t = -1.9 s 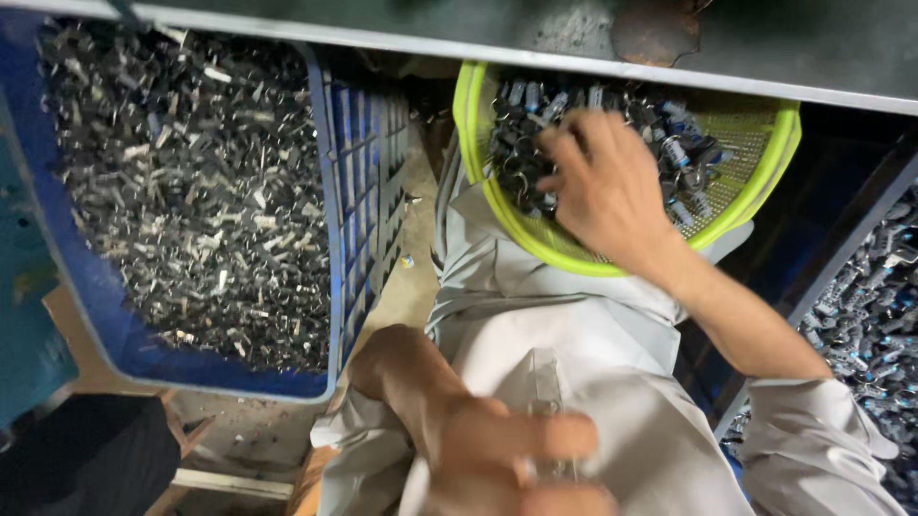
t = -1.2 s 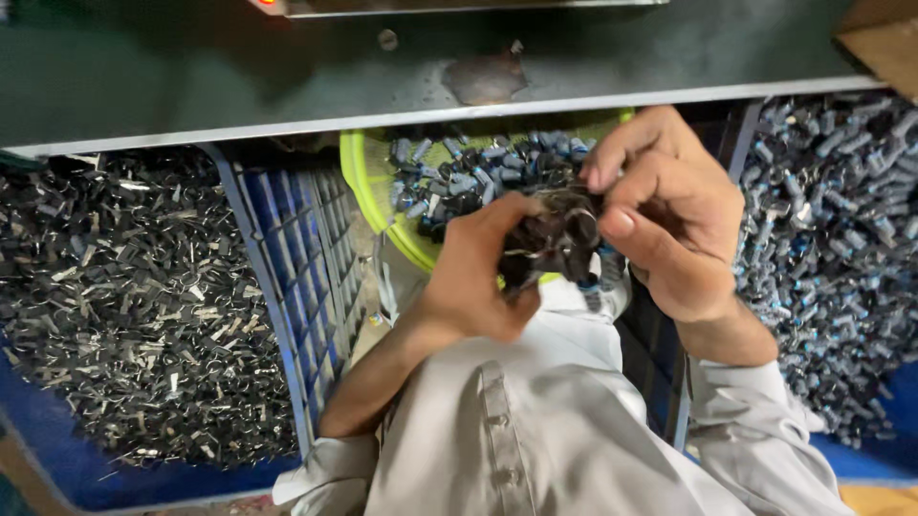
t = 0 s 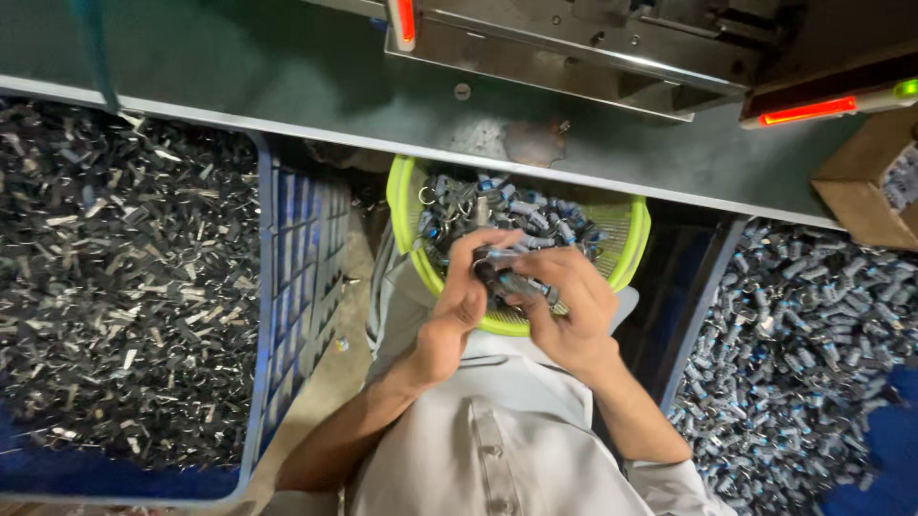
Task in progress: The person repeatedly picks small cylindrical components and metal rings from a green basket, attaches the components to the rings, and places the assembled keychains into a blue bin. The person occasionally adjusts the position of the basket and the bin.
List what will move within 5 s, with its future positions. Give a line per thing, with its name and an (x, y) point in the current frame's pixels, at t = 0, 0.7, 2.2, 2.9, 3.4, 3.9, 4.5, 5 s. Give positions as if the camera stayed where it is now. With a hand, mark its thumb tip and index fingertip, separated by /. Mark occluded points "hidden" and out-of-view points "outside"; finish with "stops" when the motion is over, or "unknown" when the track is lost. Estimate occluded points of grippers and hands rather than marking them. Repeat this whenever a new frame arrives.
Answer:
bunch of black keys on rings: (488, 272) (473, 280) (492, 262) (489, 208) (485, 206) (483, 226) (483, 198) (490, 196)
gray lock cylinder with blue tip: (525, 285) (520, 277) (536, 249) outside hidden hidden hidden hidden
gray lock cylinder with blue tip: hidden hidden hidden hidden hidden (535, 235) (682, 47) hidden
left hand: (474, 290)/(502, 236) (499, 283)/(500, 278) (518, 257)/(513, 247) (474, 237)/(482, 180) (480, 234)/(477, 178) (507, 249)/(507, 210) (493, 258)/(462, 185) (490, 273)/(471, 183)
right hand: (529, 288)/(521, 268) (521, 275)/(549, 261) (528, 252)/(539, 238) (667, 14)/outside (506, 251)/(534, 202) (531, 243)/(548, 224) (669, 56)/(729, 35) unknown

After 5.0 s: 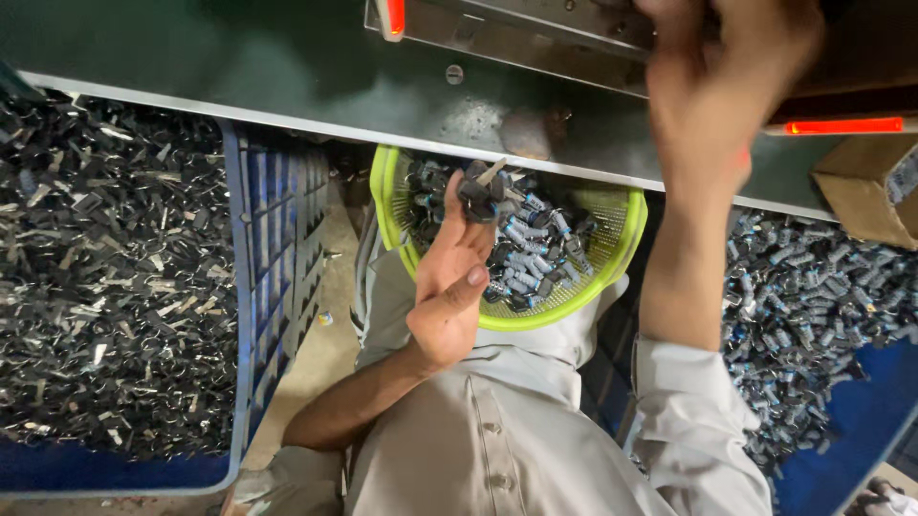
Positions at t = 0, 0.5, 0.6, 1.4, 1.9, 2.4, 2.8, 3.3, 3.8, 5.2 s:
bunch of black keys on rings: (483, 191) (483, 218) (488, 224) (479, 245) (405, 284) (407, 255) (436, 253) (463, 279) (469, 279) hidden
gray lock cylinder with blue tip: hidden (510, 217) (516, 224) (519, 235) (665, 143) hidden hidden hidden hidden hidden
left hand: (484, 276)/(463, 173) (489, 255)/(478, 187) (477, 235)/(482, 199) (496, 237)/(496, 221) (416, 306)/(397, 301) (429, 286)/(386, 228) (448, 263)/(448, 227) (481, 280)/(480, 262) (470, 279)/(486, 264) outside

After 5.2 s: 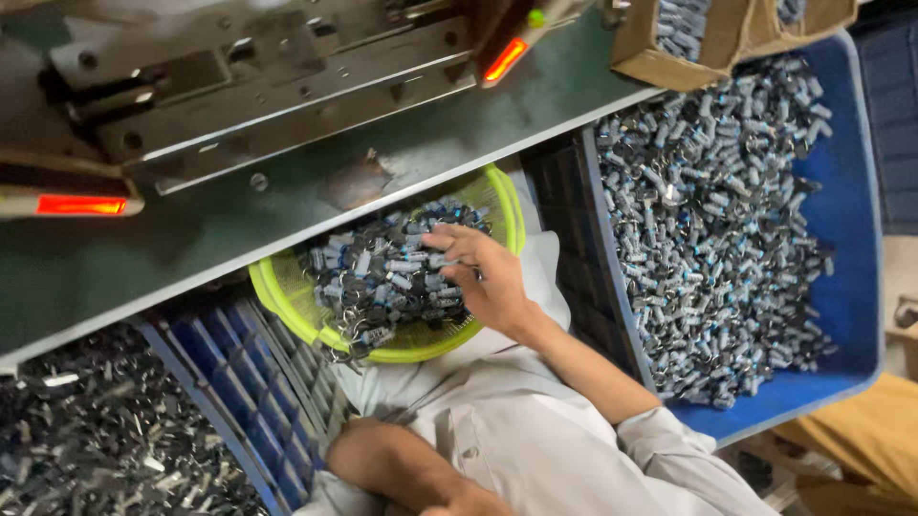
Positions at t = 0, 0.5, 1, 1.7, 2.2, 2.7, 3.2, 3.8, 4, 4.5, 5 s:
gray lock cylinder with blue tip: hidden hidden hidden (373, 268) (384, 263) (340, 6) hidden hidden hidden hidden hidden
gray lock cylinder with blue tip: hidden hidden hidden hidden hidden hidden (377, 330) (373, 318) (373, 315) outside (301, 39)
left hand: outside outside (602, 507)/(530, 499) (356, 294)/(352, 281) (371, 288)/(363, 281) (309, 311)/(294, 304) (337, 345)/(329, 337) (364, 340)/(355, 329) (365, 338)/(358, 330) (399, 357)/(369, 319) (383, 332)/(364, 295)

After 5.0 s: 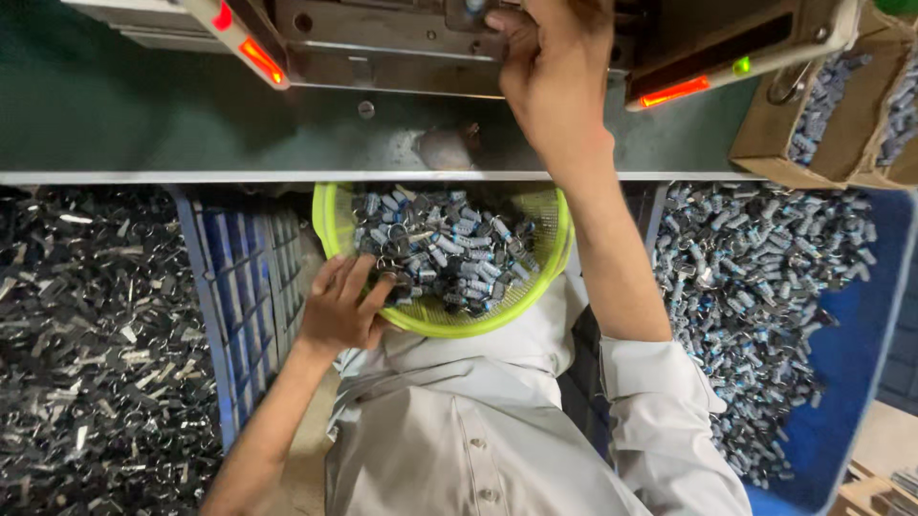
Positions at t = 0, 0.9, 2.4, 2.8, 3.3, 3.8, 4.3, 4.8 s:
gray lock cylinder with blue tip: hidden hidden hidden hidden hidden (374, 56) (376, 87) (378, 123)
right hand: (521, 40)/(512, 13) (488, 292)/(478, 271) (513, 265)/(527, 233) (531, 255)/(537, 225) (513, 247)/(526, 217) (502, 255)/(513, 232) stops

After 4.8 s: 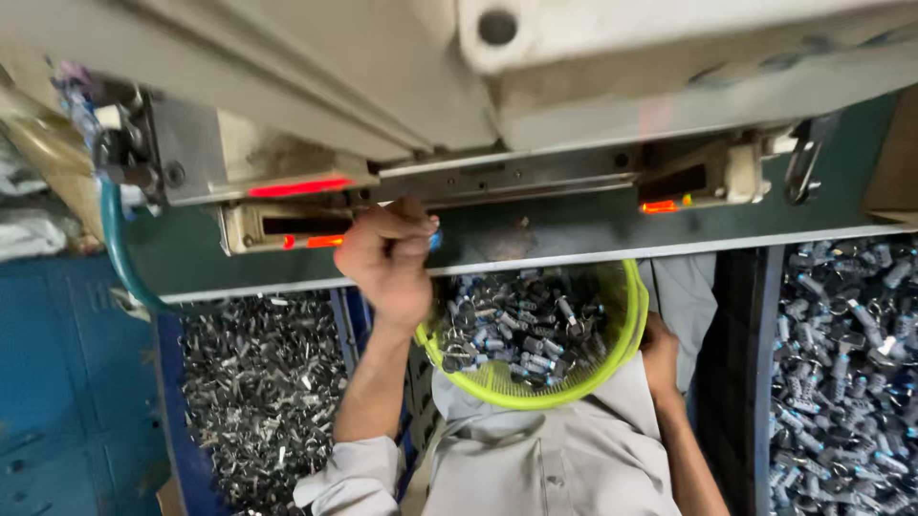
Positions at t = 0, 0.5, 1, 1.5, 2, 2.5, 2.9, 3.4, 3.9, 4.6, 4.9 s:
gray lock cylinder with blue tip: hidden hidden hidden hidden hidden hidden hidden hidden (516, 354) (591, 149) hidden
left hand: (419, 219)/(417, 224) (428, 179)/(409, 171) (434, 344)/(423, 328) (480, 368)/(467, 339) (477, 353)/(469, 342) (435, 378)/(442, 359) (461, 361)/(448, 327) (497, 375)/(489, 367) (506, 366)/(500, 350) (469, 355)/(480, 360) (474, 355)/(477, 371)
right hand: (606, 315)/(619, 292) (663, 303)/(669, 295) (504, 357)/(500, 340) (504, 351)/(492, 338) (512, 328)/(515, 320) (569, 124)/(553, 135) unknown

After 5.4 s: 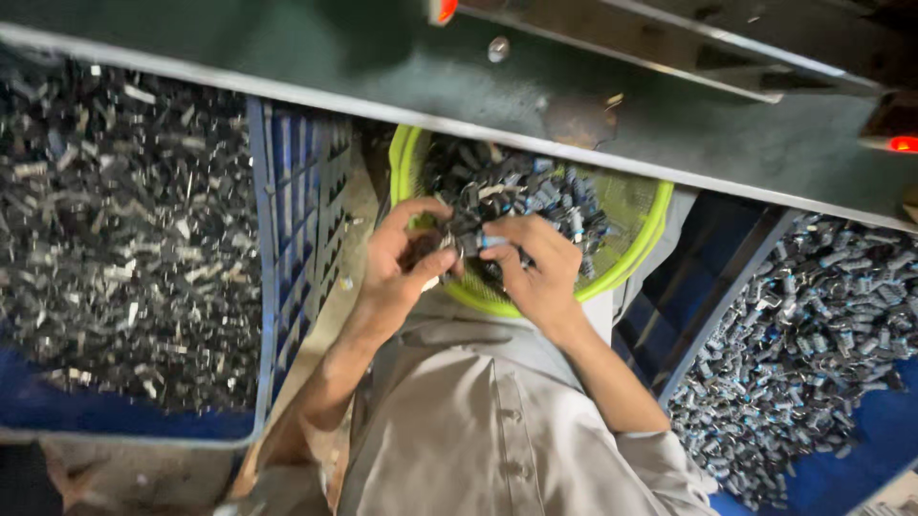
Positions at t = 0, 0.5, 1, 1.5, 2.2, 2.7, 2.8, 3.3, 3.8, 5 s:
gray lock cylinder with blue tip: hidden hidden hidden hidden hidden (496, 232) (502, 237) (491, 238) (607, 202) hidden
black-headed keys on a ring: hidden hidden hidden hidden (461, 234) (471, 244) (471, 244) (462, 248) (480, 232) (476, 276)
left hand: (453, 254)/(448, 231) (465, 250)/(469, 234) (419, 261)/(412, 237) (446, 259)/(448, 203) (473, 239)/(471, 218) (476, 247)/(476, 227) (479, 247)/(475, 231) (467, 241)/(461, 235) (473, 243)/(478, 216) (480, 295)/(473, 270)
right hand: (489, 238)/(490, 225) (525, 238)/(547, 228) outside (622, 182)/(622, 170) (501, 259)/(499, 247) (492, 244)/(510, 224) (495, 244)/(512, 224) (501, 230)/(514, 222) (605, 205)/(636, 190) (728, 18)/(722, 1)

